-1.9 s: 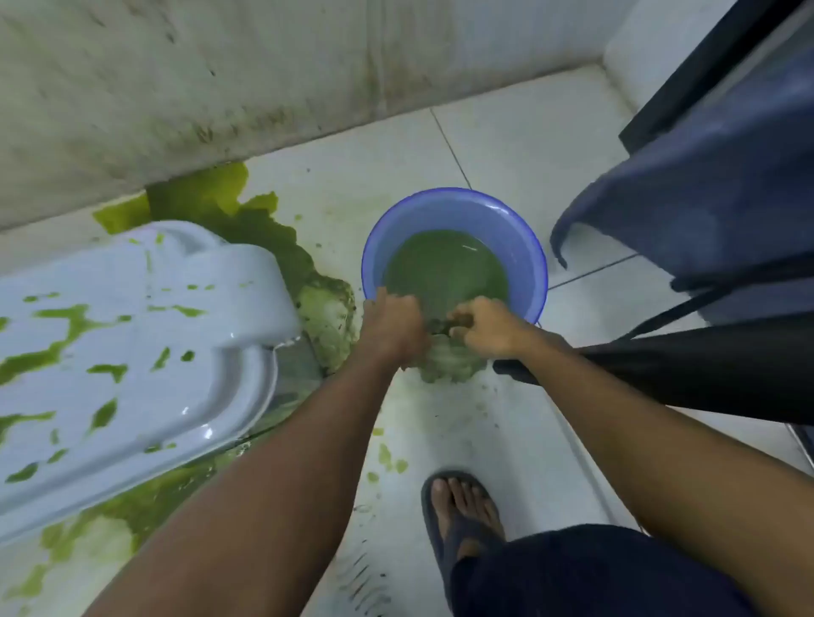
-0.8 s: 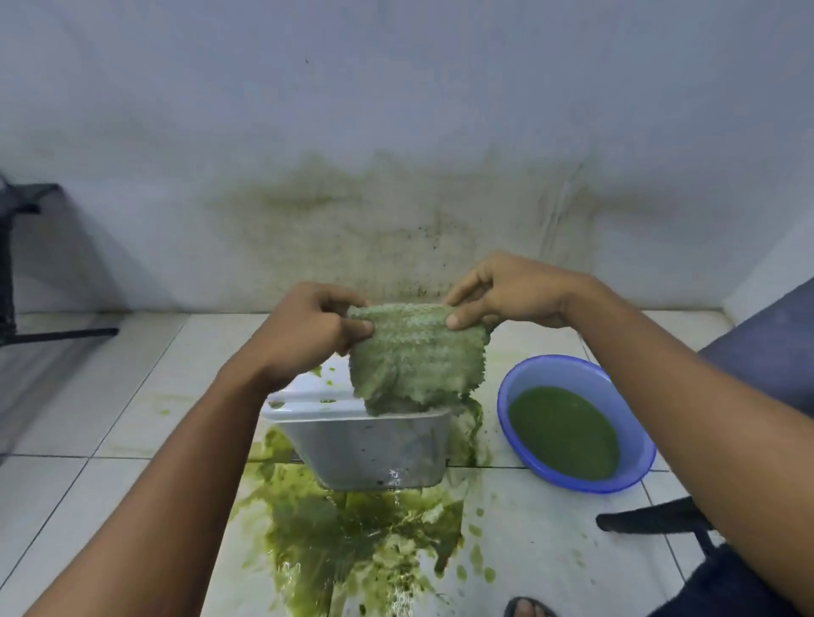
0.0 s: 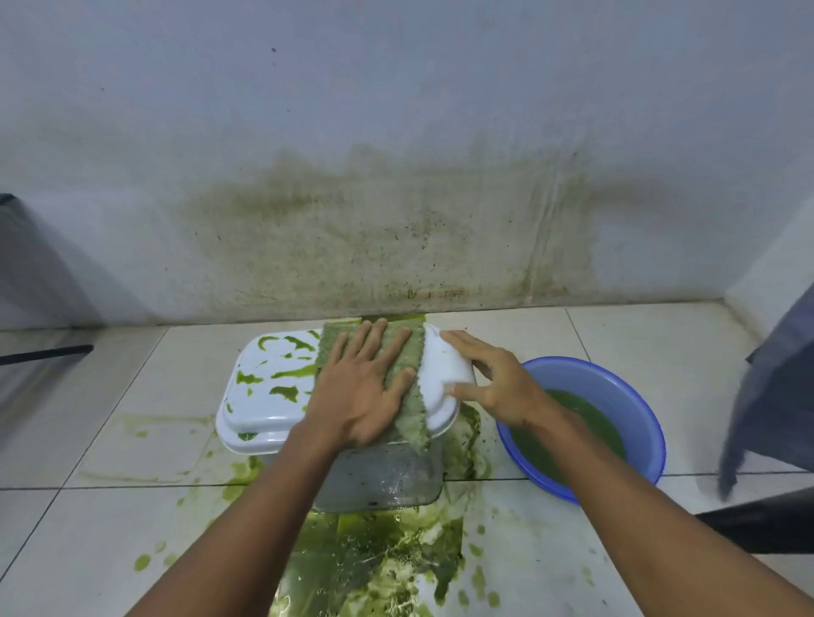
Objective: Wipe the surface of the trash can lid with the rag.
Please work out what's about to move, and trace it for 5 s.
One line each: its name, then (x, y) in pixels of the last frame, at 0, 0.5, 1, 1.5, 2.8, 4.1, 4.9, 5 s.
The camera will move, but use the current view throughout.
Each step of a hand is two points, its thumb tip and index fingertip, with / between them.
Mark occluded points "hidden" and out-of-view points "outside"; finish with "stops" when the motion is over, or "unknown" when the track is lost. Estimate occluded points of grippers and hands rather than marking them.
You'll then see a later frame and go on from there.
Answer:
green rag: (375, 379) (375, 382) (400, 385) (392, 385) (287, 386) (284, 398) (286, 399) (322, 399)
grey pedal trash can with white lid: (343, 413) (341, 411) (340, 412) (340, 411) (368, 411) (374, 410) (364, 407) (357, 409)
left hand: (411, 364)/(407, 321) (423, 386)/(422, 339) (442, 386)/(450, 342) (432, 385)/(439, 341) (321, 349)/(306, 314) (322, 376)/(316, 335) (343, 378)/(330, 355) (385, 374)/(372, 349)
right hand: (436, 391)/(442, 331) (445, 389)/(445, 329) (447, 395)/(457, 332) (444, 393)/(446, 339) (380, 358)/(382, 323) (376, 360)/(371, 330) (390, 352)/(374, 330) (392, 349)/(378, 327)

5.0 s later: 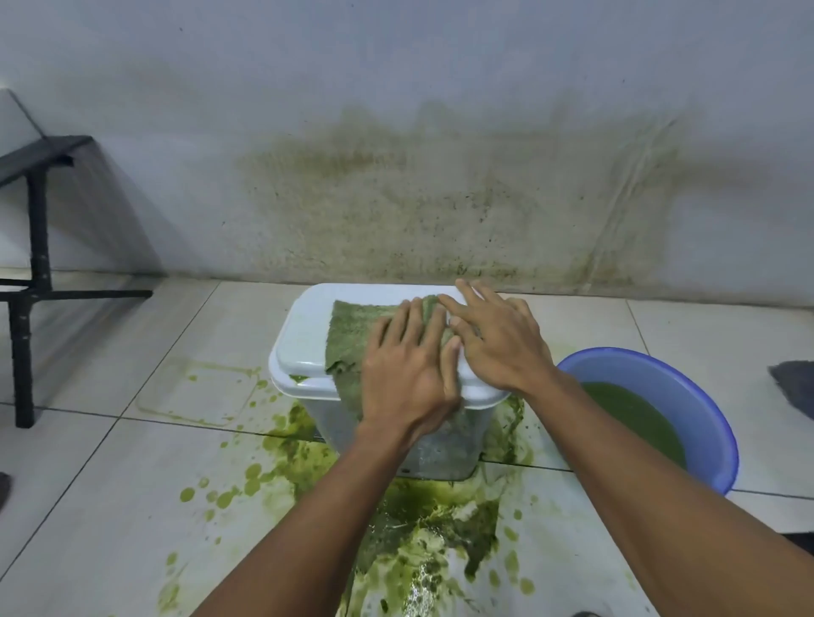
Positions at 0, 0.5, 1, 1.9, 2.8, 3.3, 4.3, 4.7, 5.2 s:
green rag: (379, 356) (393, 351) (386, 345) (378, 347) (345, 347) (325, 345) (367, 357) (399, 345) (369, 350)
grey pedal trash can with white lid: (402, 377) (399, 377) (403, 377) (402, 379) (405, 380) (403, 377) (430, 372) (432, 372) (425, 372)
left hand: (449, 336)/(432, 312) (462, 330)/(443, 299) (434, 380)/(425, 309) (422, 379)/(401, 297) (398, 376)/(384, 302) (376, 368)/(364, 302) (405, 375)/(400, 311) (454, 360)/(429, 294) (413, 337)/(399, 287)
right hand: (455, 313)/(440, 290) (466, 316)/(449, 291) (468, 316)/(455, 290) (470, 318)/(454, 294) (423, 327)/(429, 293) (423, 324)/(424, 293) (461, 309)/(444, 289) (457, 313)/(441, 291) (450, 312)/(441, 287)

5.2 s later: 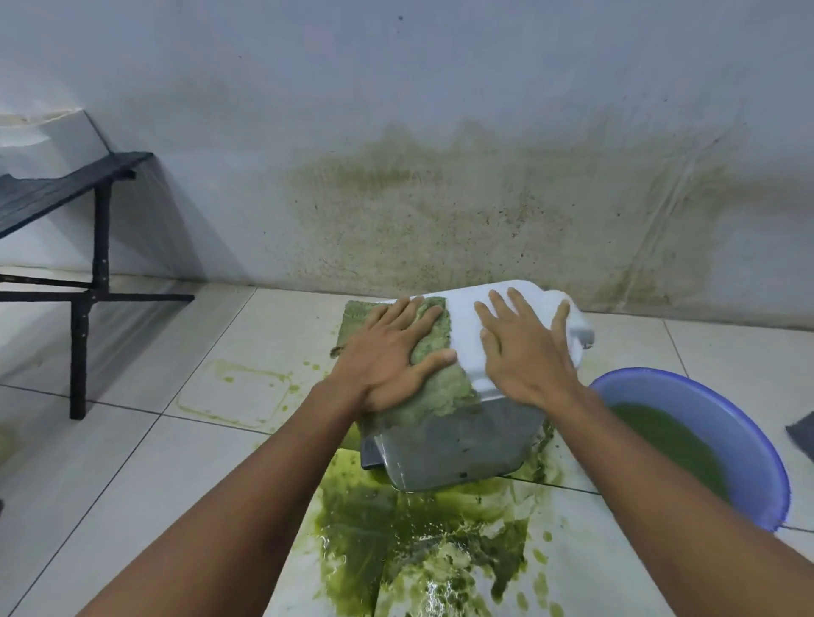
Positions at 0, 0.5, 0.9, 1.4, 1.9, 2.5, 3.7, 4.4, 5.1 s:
green rag: (407, 360) (409, 378) (433, 398) (427, 393) (432, 402) (427, 408) (446, 411) (450, 408) (442, 343)
grey pedal trash can with white lid: (460, 384) (446, 382) (444, 382) (442, 385) (443, 386) (447, 385) stops
left hand: (451, 349)/(436, 300) (444, 343)/(400, 302) (478, 420)/(460, 354) (495, 403)/(460, 327) (487, 403)/(450, 330) (464, 387)/(438, 328) (475, 433)/(467, 358) (502, 427)/(466, 346) (482, 311)/(468, 271)
right hand: (486, 326)/(477, 301) (485, 312)/(465, 302) (469, 310)/(455, 293) (466, 315)/(455, 295) (472, 330)/(452, 315) (472, 332)/(456, 317) (488, 363)/(469, 337) (486, 365)/(468, 338) (480, 382)/(486, 348)

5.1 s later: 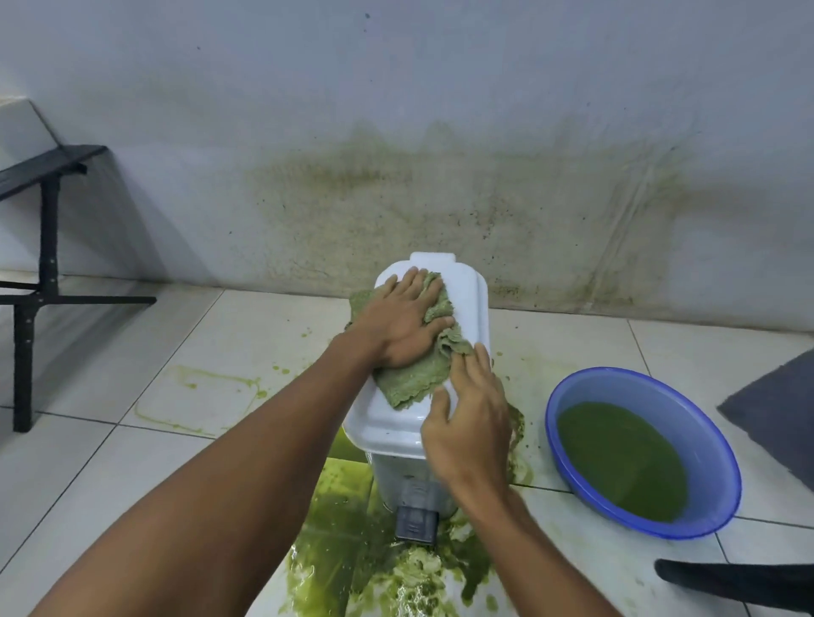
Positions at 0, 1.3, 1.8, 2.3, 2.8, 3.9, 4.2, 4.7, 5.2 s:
green rag: (410, 346) (420, 409) (428, 345) (441, 338) (378, 345) (371, 354) (378, 377) (411, 394) (348, 392)
grey pedal trash can with white lid: (417, 388) (428, 388) (430, 387) (426, 378) (376, 395) (382, 389) (385, 405) (380, 405) (394, 404)
left hand: (449, 313)/(436, 273) (471, 424)/(447, 342) (475, 310)/(453, 269) (492, 322)/(491, 308) (412, 308)/(391, 293) (409, 324)/(387, 284) (414, 358)/(391, 298) (464, 397)/(424, 328) (381, 406)/(367, 340)
right hand: (445, 386)/(452, 351) (477, 394)/(452, 363) (468, 398)/(460, 362) (402, 425)/(401, 405) (472, 385)/(468, 358) (434, 425)/(444, 352) (455, 383)/(455, 347) (464, 350)/(443, 330) (467, 350)/(446, 336)

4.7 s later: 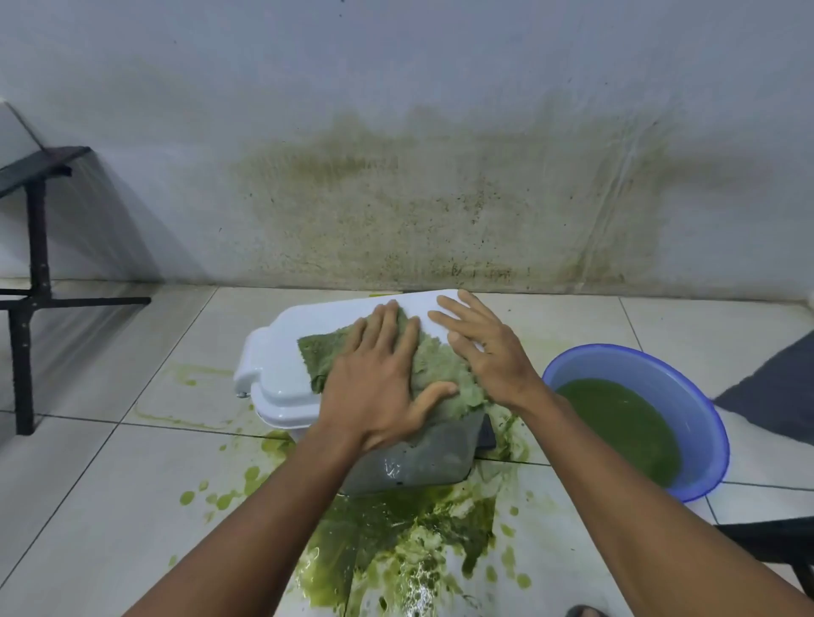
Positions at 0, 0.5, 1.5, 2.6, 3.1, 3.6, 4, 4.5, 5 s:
green rag: (401, 374) (339, 375) (412, 375) (329, 390) (392, 386) (417, 390) (385, 375) (370, 370) (348, 354)
grey pedal trash can with white lid: (371, 387) (385, 386) (371, 390) (371, 394) (361, 388) (373, 378) (392, 372) stops
left hand: (451, 374)/(411, 310) (371, 387)/(356, 325) (477, 390)/(419, 308) (370, 389)/(350, 333) (434, 386)/(408, 335) (478, 400)/(433, 324) (442, 411)/(410, 324) (425, 405)/(401, 319) (395, 358)/(369, 291)
right hand: (451, 330)/(431, 311) (454, 330)/(434, 317) (453, 349)/(428, 329) (447, 346)/(428, 329) (448, 338)/(430, 326) (440, 319)/(415, 296) (444, 312)/(433, 292) (444, 314)/(434, 295) (445, 320)/(432, 296)

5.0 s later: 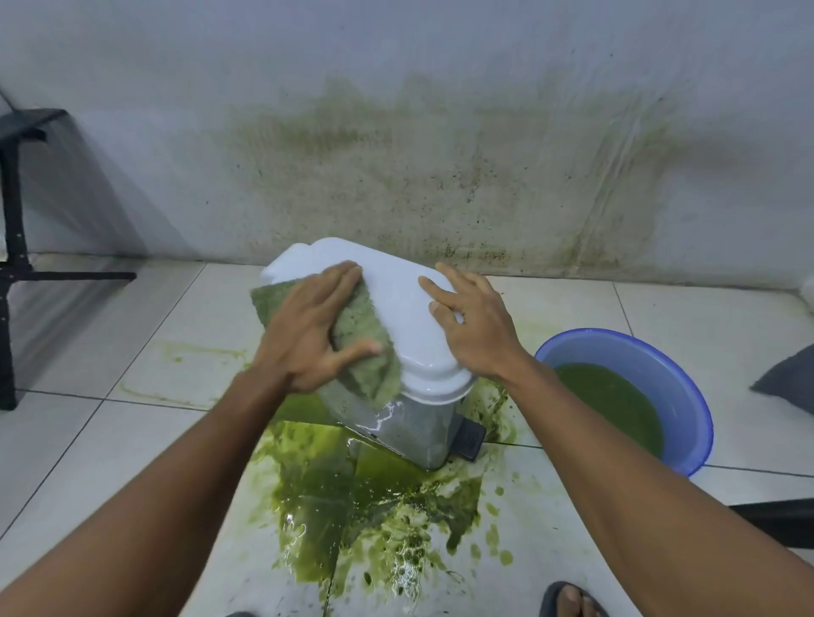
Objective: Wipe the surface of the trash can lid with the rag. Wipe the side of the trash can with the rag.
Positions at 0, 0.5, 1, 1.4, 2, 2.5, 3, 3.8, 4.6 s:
green rag: (333, 333) (365, 296) (348, 352) (377, 372) (341, 343) (355, 308) (384, 303) (412, 334) (436, 359)
grey pedal trash can with white lid: (379, 350) (381, 350) (412, 357) (406, 353) (402, 359) (410, 345) (430, 362) (427, 354) (429, 352)
left hand: (381, 337)/(356, 268) (403, 253)/(386, 250) (381, 359)/(379, 298) (434, 374)/(417, 317) (350, 308)/(336, 272) (365, 280)/(358, 258) (396, 305)/(396, 274) (449, 327)/(416, 289) (465, 367)/(458, 325)
right hand: (434, 300)/(422, 276) (380, 363)/(400, 300) (463, 324)/(450, 274) (426, 298)/(427, 265) (488, 375)/(449, 295) (486, 336)/(452, 263) (486, 292)/(469, 252) (480, 271)/(486, 248) (486, 287)/(490, 251)

